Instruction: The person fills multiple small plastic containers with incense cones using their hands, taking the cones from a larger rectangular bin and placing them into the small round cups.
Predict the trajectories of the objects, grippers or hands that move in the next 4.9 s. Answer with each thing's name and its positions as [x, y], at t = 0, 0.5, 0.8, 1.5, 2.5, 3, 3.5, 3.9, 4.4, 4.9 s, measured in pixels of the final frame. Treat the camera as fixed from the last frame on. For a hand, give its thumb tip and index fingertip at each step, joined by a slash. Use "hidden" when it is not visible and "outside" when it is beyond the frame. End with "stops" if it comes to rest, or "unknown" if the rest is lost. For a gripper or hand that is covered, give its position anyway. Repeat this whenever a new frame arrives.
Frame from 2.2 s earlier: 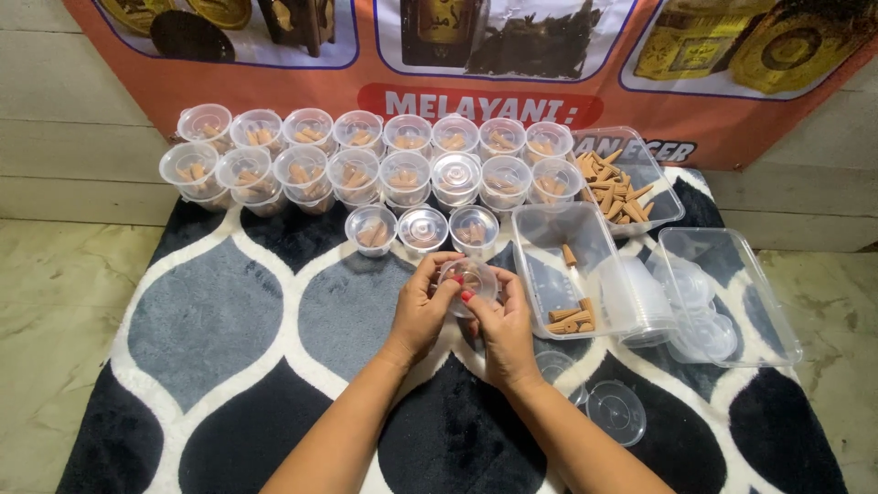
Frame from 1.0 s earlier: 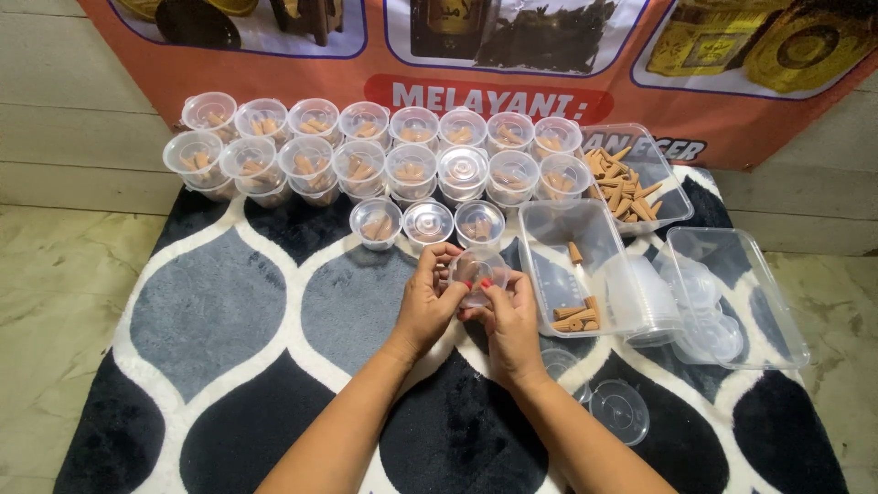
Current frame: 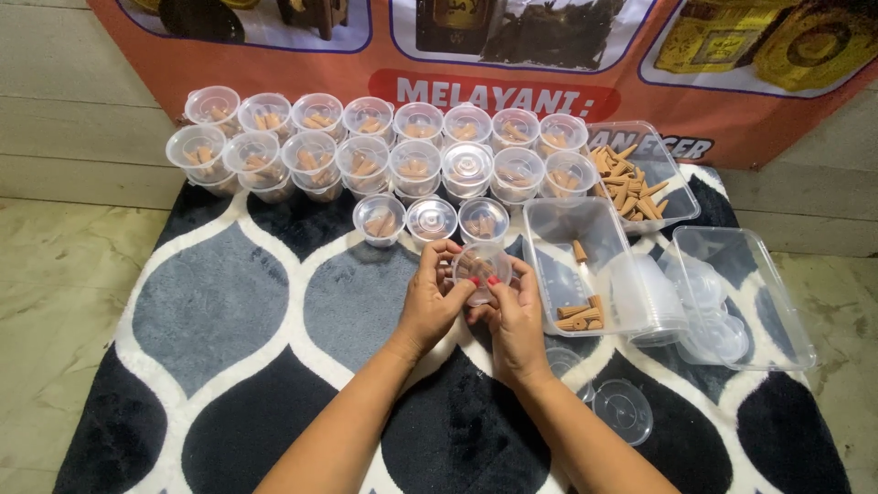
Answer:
clear lidded cup of incense cones: [481, 272] [476, 274] [467, 276] [467, 279] [323, 225] [323, 217] stops
small clear plastic cup: hidden hidden hidden hidden hidden hidden hidden hidden [648, 326] [660, 396]
left hand: [474, 284]/[460, 252] [471, 281]/[468, 246] [454, 255]/[470, 251] [466, 258]/[473, 250] [313, 231]/[294, 230] [278, 247]/[264, 239] [291, 249]/[273, 245] [336, 261]/[304, 230] [353, 263]/[332, 224] [457, 337]/[408, 250]
right hand: [489, 276]/[496, 260] [487, 280]/[490, 274] [479, 278]/[481, 260] [499, 274]/[481, 259] [479, 283]/[475, 274] [479, 282]/[475, 275] [467, 292]/[462, 289] [513, 341]/[505, 343] [672, 319]/[667, 332] [701, 390]/[686, 380]

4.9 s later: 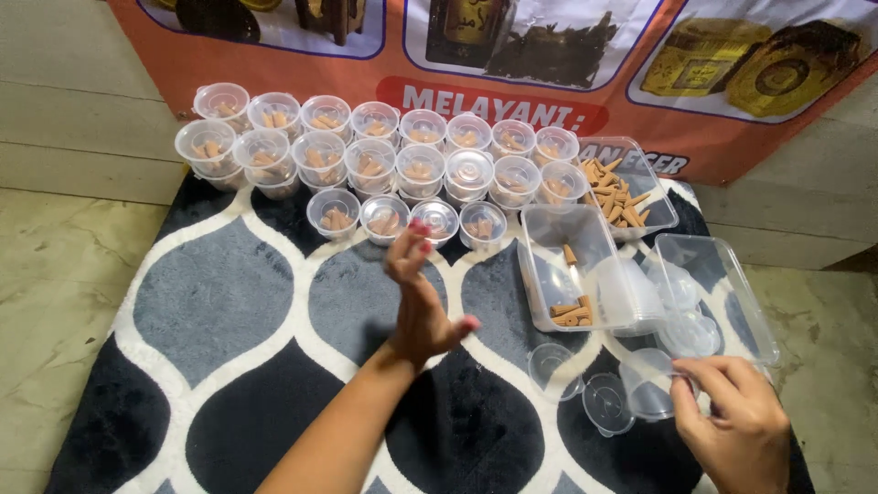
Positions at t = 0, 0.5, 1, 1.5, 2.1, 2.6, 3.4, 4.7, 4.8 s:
small clear plastic cup: [650, 383] [506, 296] [499, 287] [512, 302] [517, 311] [508, 300] [502, 299] [508, 296] [509, 297]
brown incense cone: hidden hidden [552, 305] [541, 271] [511, 318] [501, 309] hidden [501, 304] [502, 305]
brown incense cone: hidden hidden hidden hidden hidden [549, 295] [504, 288] [501, 296] [503, 298]
left hand: [474, 324]/[430, 243] [524, 324]/[503, 264] [520, 312]/[495, 255] [525, 336]/[515, 272] [526, 345]/[520, 282] [516, 335]/[508, 271] [516, 336]/[509, 272] [519, 328]/[507, 267] [519, 329]/[508, 269]
right hand: [686, 376]/[673, 368] [573, 288]/[566, 284] [566, 301]/[561, 306] [544, 296]/[545, 274] [534, 306]/[514, 290] [564, 304]/[553, 310] [522, 306]/[505, 311] [588, 282]/[578, 288] [581, 279]/[563, 291]

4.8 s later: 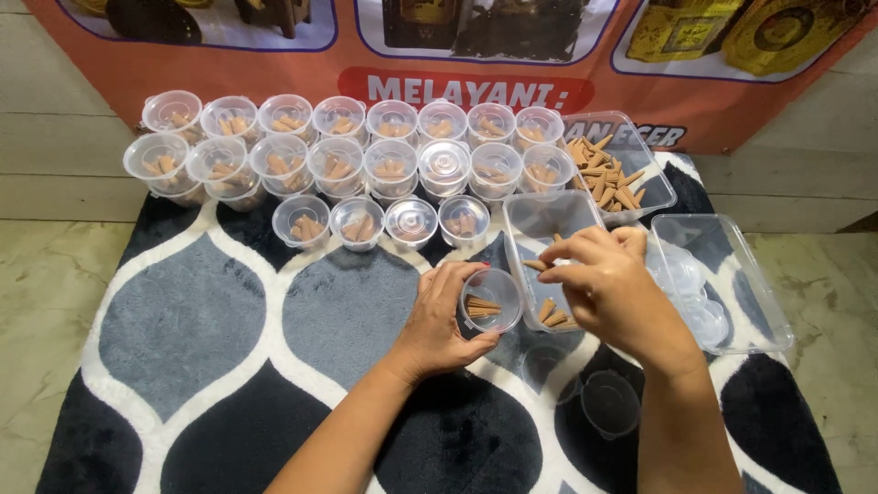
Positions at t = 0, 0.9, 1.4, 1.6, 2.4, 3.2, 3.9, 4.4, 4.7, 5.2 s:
small clear plastic cup: [490, 302] [487, 298] [485, 295] [485, 295] [487, 295] [485, 295] [485, 294] [481, 294] [482, 293] [472, 284]
round clear plastic lid: [551, 373] [551, 373] [551, 373] [551, 373] [551, 373] [551, 373] [551, 373] [551, 373] [544, 369] [511, 376]
brown incense cone: [538, 265] [480, 292] [480, 290] [479, 291] [480, 292] [478, 297] [478, 297] hidden hidden hidden
brown incense cone: hidden hidden hidden [539, 275] [511, 266] [478, 284] [478, 284] [480, 289] [476, 290] [466, 283]
brown incense cone: hidden hidden hidden hidden hidden hidden [543, 257] [478, 308] [476, 308] [467, 300]
left hand: [503, 337]/[487, 272] [498, 332]/[482, 268] [498, 329]/[480, 266] [498, 328]/[479, 266] [498, 332]/[481, 267] [498, 330]/[479, 265] [498, 328]/[479, 264] [497, 330]/[480, 264] [493, 324]/[479, 263] [484, 316]/[466, 254]
right hand: [565, 278]/[547, 293] [552, 270]/[547, 278] [530, 293]/[523, 273] [532, 284]/[526, 277] [531, 292]/[528, 295] [535, 304]/[520, 286] [564, 265]/[557, 265] [502, 288]/[497, 287] [548, 396]/[561, 381] [500, 414]/[523, 381]

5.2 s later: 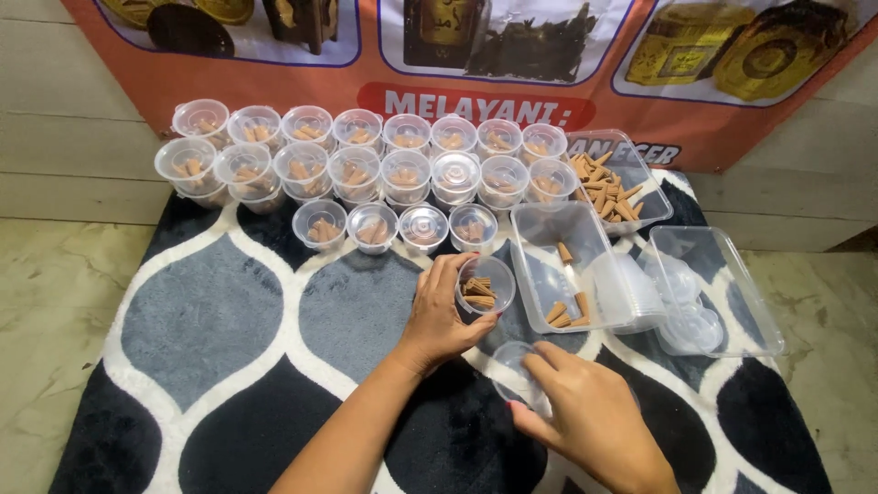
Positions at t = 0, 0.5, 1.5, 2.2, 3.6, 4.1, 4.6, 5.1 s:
small clear plastic cup: [484, 285] [466, 272] [457, 278] [458, 280] [459, 277] [469, 273] stops
round clear plastic lid: [520, 373] [468, 266] [457, 274] [458, 277] [459, 274] [469, 269] stops
left hand: [495, 316]/[478, 257] [463, 300]/[457, 244] [456, 270]/[455, 245] [460, 269]/[455, 247] [448, 265]/[448, 251] [455, 277]/[448, 254] stops
right hand: [510, 409]/[531, 378] [455, 294]/[473, 261] [476, 280]/[482, 258] [476, 272]/[476, 260] [478, 276]/[482, 275] [484, 272]/[484, 274] [480, 268]/[486, 263] [482, 273]/[488, 273]

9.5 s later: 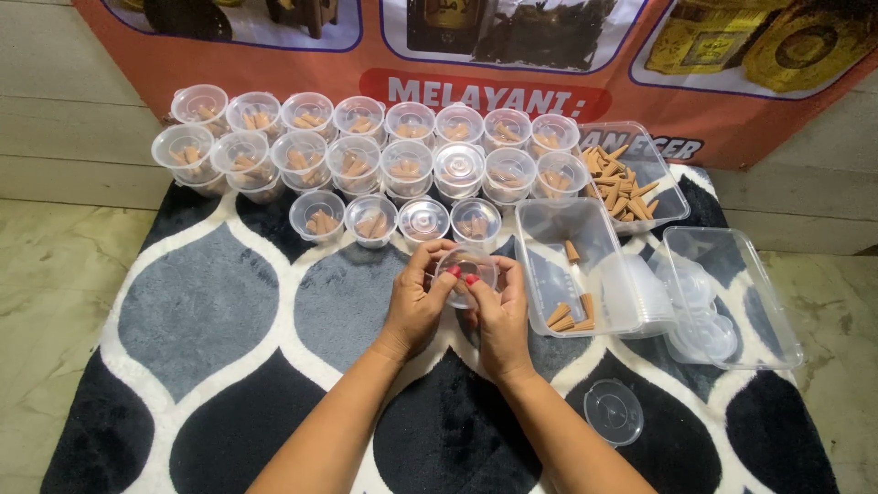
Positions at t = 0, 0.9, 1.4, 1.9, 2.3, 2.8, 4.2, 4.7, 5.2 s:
left hand: [459, 272]/[458, 248] [456, 284]/[444, 248] [454, 284]/[441, 254] [451, 280]/[448, 251] [461, 281]/[452, 243] [448, 264]/[460, 248] [450, 265]/[452, 248] [476, 284]/[450, 248] [435, 257]/[449, 248]
right hand: [471, 274]/[482, 266] [472, 268]/[477, 264] [472, 269]/[480, 265] [472, 274]/[485, 270] [472, 275]/[485, 268] [483, 268]/[482, 268] [494, 266]/[475, 258] [490, 268]/[473, 259] [486, 271]/[470, 261]

